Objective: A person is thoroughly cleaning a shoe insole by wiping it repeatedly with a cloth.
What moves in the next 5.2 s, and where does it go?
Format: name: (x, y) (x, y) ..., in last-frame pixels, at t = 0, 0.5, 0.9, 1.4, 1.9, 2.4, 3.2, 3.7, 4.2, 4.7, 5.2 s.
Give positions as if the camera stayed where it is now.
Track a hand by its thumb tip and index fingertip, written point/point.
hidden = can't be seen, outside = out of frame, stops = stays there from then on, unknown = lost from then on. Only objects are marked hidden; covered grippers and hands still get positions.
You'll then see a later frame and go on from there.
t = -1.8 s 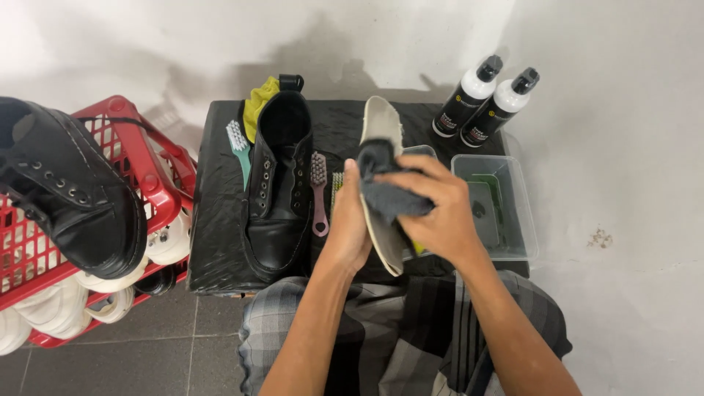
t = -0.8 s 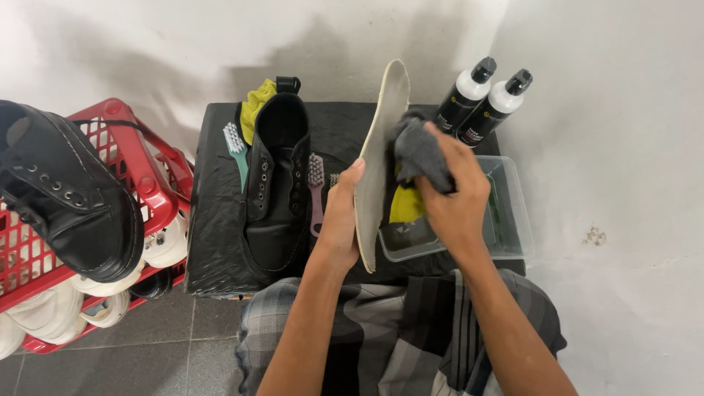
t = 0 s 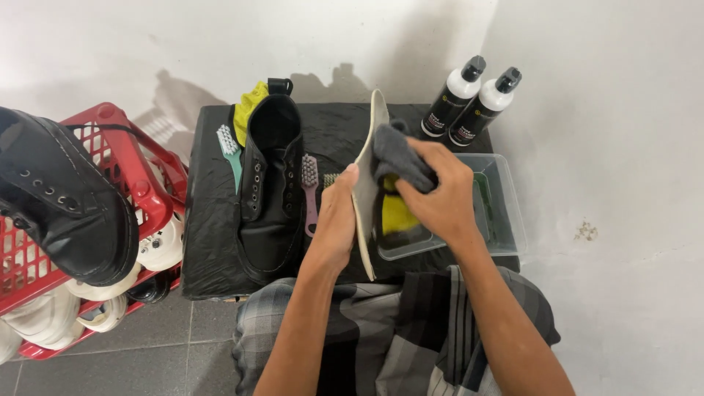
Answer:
cream shoe insole: (366, 185) (366, 171) (365, 172) (345, 167) (338, 167) (363, 177) (340, 169) (367, 186) (350, 175) (371, 193) (364, 169)
grey and yellow cloth: (400, 174) (395, 232) (428, 156) (375, 193) (410, 217) (417, 153) (394, 224) (402, 159) (381, 234) (434, 140) (403, 209)
left hand: (348, 164)/(375, 177) (351, 163)/(364, 139) (344, 167)/(355, 163) (329, 161)/(346, 152) (305, 147)/(343, 144) (355, 172)/(371, 159) (321, 157)/(350, 158) (364, 178)/(370, 145) (330, 172)/(344, 141) (369, 186)/(383, 152) (353, 167)/(374, 131)
right hand: (406, 179)/(398, 142) (394, 225)/(408, 233) (463, 160)/(443, 151) (370, 215)/(368, 198) (447, 178)/(430, 192) (417, 168)/(411, 169) (418, 201)/(409, 202) (411, 173)/(406, 180) (390, 227)/(400, 236) (449, 143)/(442, 141) (419, 185)/(407, 184)

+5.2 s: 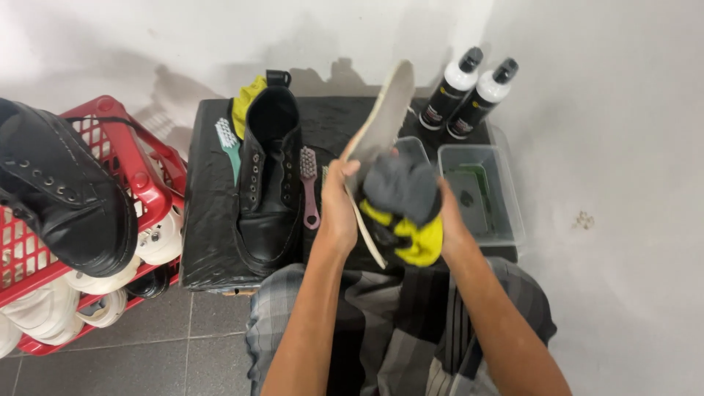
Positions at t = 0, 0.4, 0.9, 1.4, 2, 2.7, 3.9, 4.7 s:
cream shoe insole: (366, 163) (381, 177) (377, 175) (406, 156) (404, 153) (417, 161) (384, 177) (378, 162)
grey and yellow cloth: (403, 205) (447, 122) (448, 115) (442, 169) (464, 148) (481, 141) (486, 132) (384, 195)
left hand: (356, 161)/(376, 127) (370, 175)/(384, 147) (359, 193)/(393, 155) (392, 223)/(408, 139) (419, 204)/(416, 143) (420, 205)/(433, 149) (417, 198)/(379, 176) (339, 157)/(362, 154)
right hand: (419, 181)/(407, 180) (436, 141)/(456, 107) (443, 126)/(463, 87) (444, 150)/(442, 141) (460, 142)/(464, 131) (458, 128)/(474, 118) (501, 103)/(508, 101) (381, 196)/(396, 136)

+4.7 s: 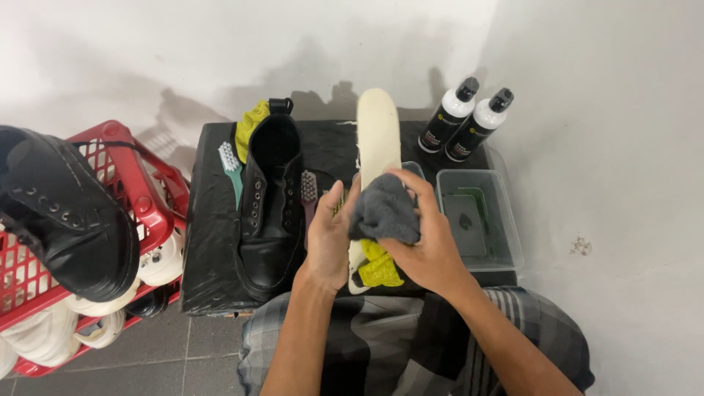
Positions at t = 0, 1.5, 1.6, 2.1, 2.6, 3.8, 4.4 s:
cream shoe insole: (377, 187) (380, 199) (369, 197) (349, 183) (378, 192) (372, 175) (393, 182)
grey and yellow cloth: (383, 223) (426, 163) (420, 160) (376, 226) (396, 228) (392, 212) (423, 191)
left hand: (338, 183)/(362, 177) (354, 173)/(404, 181) (350, 166)/(398, 171) (308, 185)/(363, 182) (369, 155)/(382, 183) (335, 190)/(377, 182) (370, 188)/(399, 208)
right hand: (379, 224)/(394, 165) (436, 172)/(502, 127) (433, 186)/(494, 125) (361, 276)/(369, 172) (382, 258)/(391, 179) (377, 226)/(368, 226) (403, 196)/(394, 188)

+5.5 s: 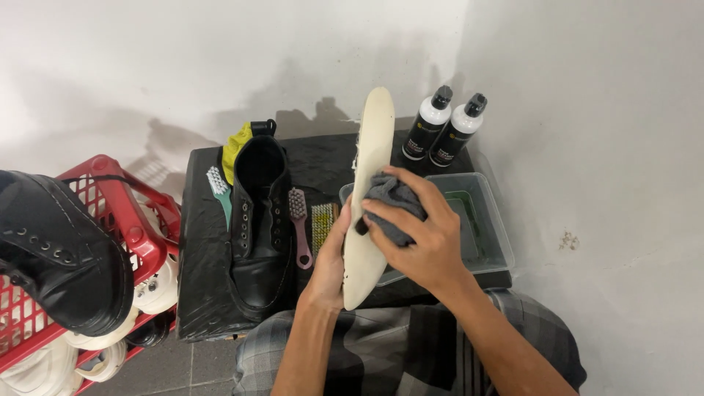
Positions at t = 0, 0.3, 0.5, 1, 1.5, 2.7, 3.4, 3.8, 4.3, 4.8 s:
cream shoe insole: (367, 196) (354, 190) (368, 189) (380, 220) (381, 223) (369, 226) (378, 228) (379, 231) (356, 219) (366, 225)
grey and yellow cloth: (393, 207) (351, 264) (370, 225) (415, 186) (441, 161) (396, 182) (406, 163) (416, 156) (399, 189) (441, 177)
left hand: (345, 211)/(369, 192) (315, 204)/(363, 175) (312, 214)/(348, 195) (379, 237)/(380, 185) (375, 246)/(387, 192) (370, 240)/(383, 191) (375, 243)/(389, 199) (378, 247)/(389, 203) (362, 233)/(369, 194) (369, 236)/(385, 210)
right hand: (367, 211)/(364, 203) (335, 298)/(327, 286) (344, 235)/(342, 239) (388, 189)/(467, 132) (412, 160)/(453, 125) (386, 176)/(393, 149) (411, 172)/(380, 158) (422, 162)/(389, 149) (397, 187)/(385, 169) (456, 179)/(466, 151)

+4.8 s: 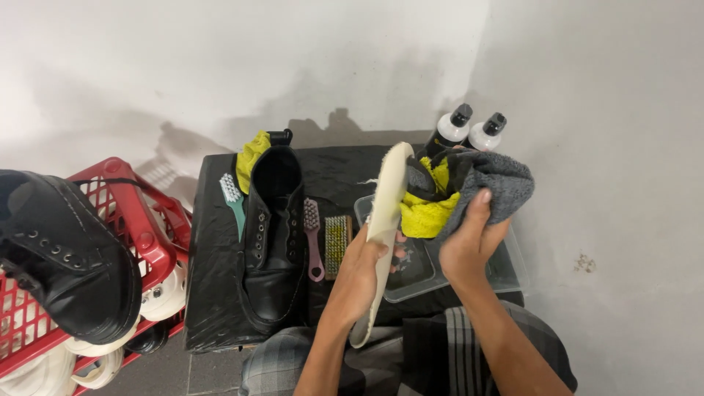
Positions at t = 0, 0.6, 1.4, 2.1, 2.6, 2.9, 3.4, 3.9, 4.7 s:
grey and yellow cloth: (462, 194) (432, 204) (437, 197) (424, 195) (445, 168) (428, 185) (421, 195) (414, 204) (413, 226)
left hand: (386, 249)/(399, 222) (380, 248)/(402, 242) (395, 254)/(407, 263) (387, 253)/(398, 214) (394, 249)/(413, 237) (387, 253)/(396, 217) (383, 259)/(395, 223) (386, 255)/(404, 242) (382, 247)/(400, 230)
right hand: (477, 196)/(487, 169) (454, 202)/(425, 171) (456, 186)/(513, 153) (397, 211)/(426, 153) (428, 175)/(447, 130) (418, 192)/(413, 157) (418, 199)/(399, 173) (410, 208)/(384, 198) (404, 231)/(394, 207)

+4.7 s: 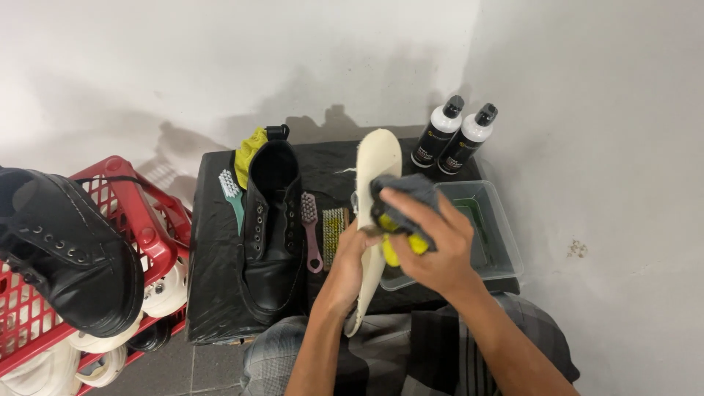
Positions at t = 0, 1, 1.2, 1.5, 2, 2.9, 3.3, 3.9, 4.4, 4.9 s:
cream shoe insole: (372, 229) (374, 232) (379, 228) (383, 230) (392, 229) (392, 226) (392, 230) (392, 233) (358, 220) (321, 205)
grey and yellow cloth: (404, 213) (406, 196) (412, 179) (405, 183) (421, 182) (431, 187) (425, 197) (425, 185) (419, 189) (341, 250)
left hand: (376, 237)/(394, 221) (375, 232)/(372, 196) (379, 228)/(378, 192) (384, 231)/(388, 203) (393, 225)/(404, 203) (394, 228)/(402, 200) (394, 234)/(407, 209) (394, 236)/(408, 214) (362, 202)/(351, 191) (300, 205)/(343, 182)
right hand: (396, 219)/(384, 195) (408, 200)/(398, 156) (413, 177)/(404, 141) (406, 194)/(375, 191) (437, 194)/(402, 164) (433, 194)/(431, 156) (425, 201)/(410, 171) (428, 187)/(411, 159) (427, 189)/(439, 152) (323, 301)/(324, 217)

